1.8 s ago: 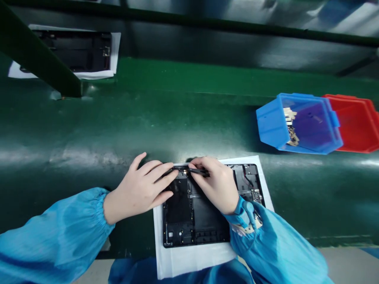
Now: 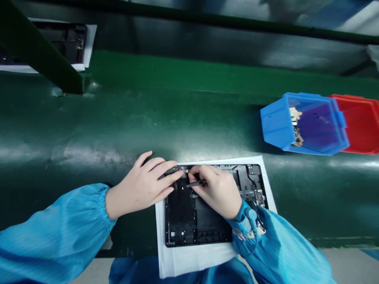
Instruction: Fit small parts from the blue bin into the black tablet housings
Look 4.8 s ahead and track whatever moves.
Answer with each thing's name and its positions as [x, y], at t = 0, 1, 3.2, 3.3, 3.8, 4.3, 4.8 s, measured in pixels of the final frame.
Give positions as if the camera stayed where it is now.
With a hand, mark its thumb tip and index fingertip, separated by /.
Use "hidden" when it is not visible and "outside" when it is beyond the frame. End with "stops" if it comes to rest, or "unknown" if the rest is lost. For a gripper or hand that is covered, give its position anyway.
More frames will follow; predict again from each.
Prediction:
black tweezers: [197, 184] [208, 179] hidden [356, 217] [308, 115] [302, 121] [337, 109]
left hand: [170, 184]/[181, 173] [158, 165]/[158, 160] [195, 103]/[201, 95] [208, 131]/[216, 126] [228, 159]/[240, 159] [230, 164]/[241, 167] [230, 166]/[241, 169]
right hand: [193, 175]/[191, 177] [189, 173]/[182, 168] unknown

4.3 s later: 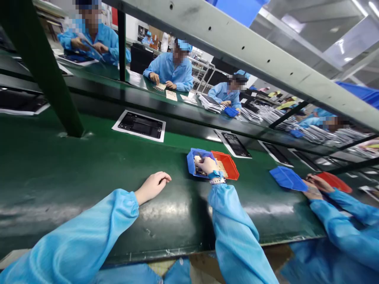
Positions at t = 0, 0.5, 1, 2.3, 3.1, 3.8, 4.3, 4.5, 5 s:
black tweezers: [201, 161] [208, 155] [202, 166] [185, 183] [235, 172] [184, 187] [179, 189] [186, 188] [219, 201]
small flex cable part: hidden hidden [187, 165] [172, 182] [170, 183] [173, 183] [170, 184] [175, 183] [226, 219]
left hand: [165, 180]/[171, 181] [164, 180]/[170, 182] [168, 177]/[171, 177] [170, 184]/[171, 185] [169, 183]/[167, 185] [170, 182]/[171, 183] [167, 182]/[169, 184] [162, 178]/[163, 179] [223, 161]/[222, 163]
right hand: [197, 162]/[199, 160] [201, 159]/[203, 157] [193, 163]/[190, 162] [173, 181]/[172, 184] [229, 170]/[227, 168] [174, 184]/[173, 185] [173, 186]/[170, 187] [179, 186]/[176, 186] [231, 222]/[208, 213]

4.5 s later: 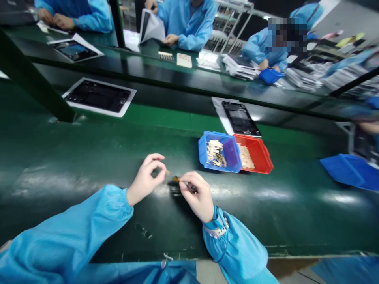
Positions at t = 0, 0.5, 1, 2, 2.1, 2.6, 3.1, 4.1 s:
black tweezers: [191, 187] [238, 208] [230, 200] [189, 177] [191, 179] [183, 184] [180, 184] [181, 187]
small flex cable part: [176, 179] [246, 235] [230, 226] [158, 186] [156, 184] [158, 189] [158, 193] [157, 194]
left hand: [160, 171]/[163, 173] [250, 149]/[249, 152] [224, 183]/[221, 186] [153, 182]/[150, 185] [154, 183]/[150, 185] [154, 187]/[150, 191] [153, 192]/[150, 194] [152, 192]/[148, 195]
right hand: [181, 184]/[178, 183] [256, 244]/[220, 220] [227, 233]/[202, 190] [200, 166]/[186, 172] [181, 176]/[180, 173] [172, 184]/[170, 181] [172, 184]/[171, 184] [173, 188]/[169, 185]

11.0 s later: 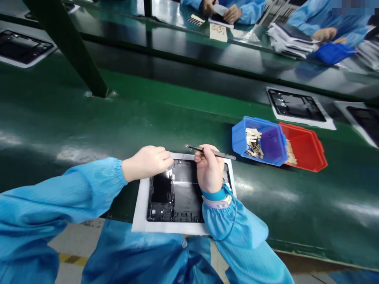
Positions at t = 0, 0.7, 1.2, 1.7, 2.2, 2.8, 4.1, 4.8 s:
black tweezers: [212, 152] [193, 158] [192, 158] [192, 158] [192, 158] [192, 159] [198, 159] [208, 165]
small flex cable part: [188, 147] [172, 162] stops
left hand: [167, 161]/[164, 165] [155, 161]/[157, 165] [154, 164]/[154, 166] [154, 164]/[154, 166] [154, 163]/[154, 166] [158, 169]/[157, 165] [158, 166]/[166, 161] [162, 169]/[174, 160]
right hand: [204, 146]/[201, 148] [178, 155]/[181, 161] [177, 156]/[180, 162] [177, 156]/[179, 162] [177, 157]/[179, 161] [176, 158]/[178, 161] [181, 156]/[182, 162] [187, 159]/[188, 158]

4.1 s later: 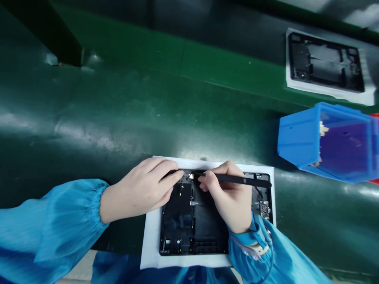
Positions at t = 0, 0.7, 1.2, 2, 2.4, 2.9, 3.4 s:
black tweezers: [236, 179] [260, 201] [190, 203] [181, 218] [199, 195] [236, 203] [233, 206]
left hand: [170, 182]/[181, 173] [175, 184]/[192, 171] [169, 188]/[178, 173] [172, 196]/[181, 175] [173, 194]/[182, 176] [173, 192]/[184, 176] [173, 189]/[183, 176]
right hand: [205, 169]/[206, 179] [217, 178]/[219, 177] [188, 195]/[192, 197] [186, 193]/[184, 193] [194, 185]/[194, 181] [220, 185]/[209, 184] [218, 185]/[207, 185]

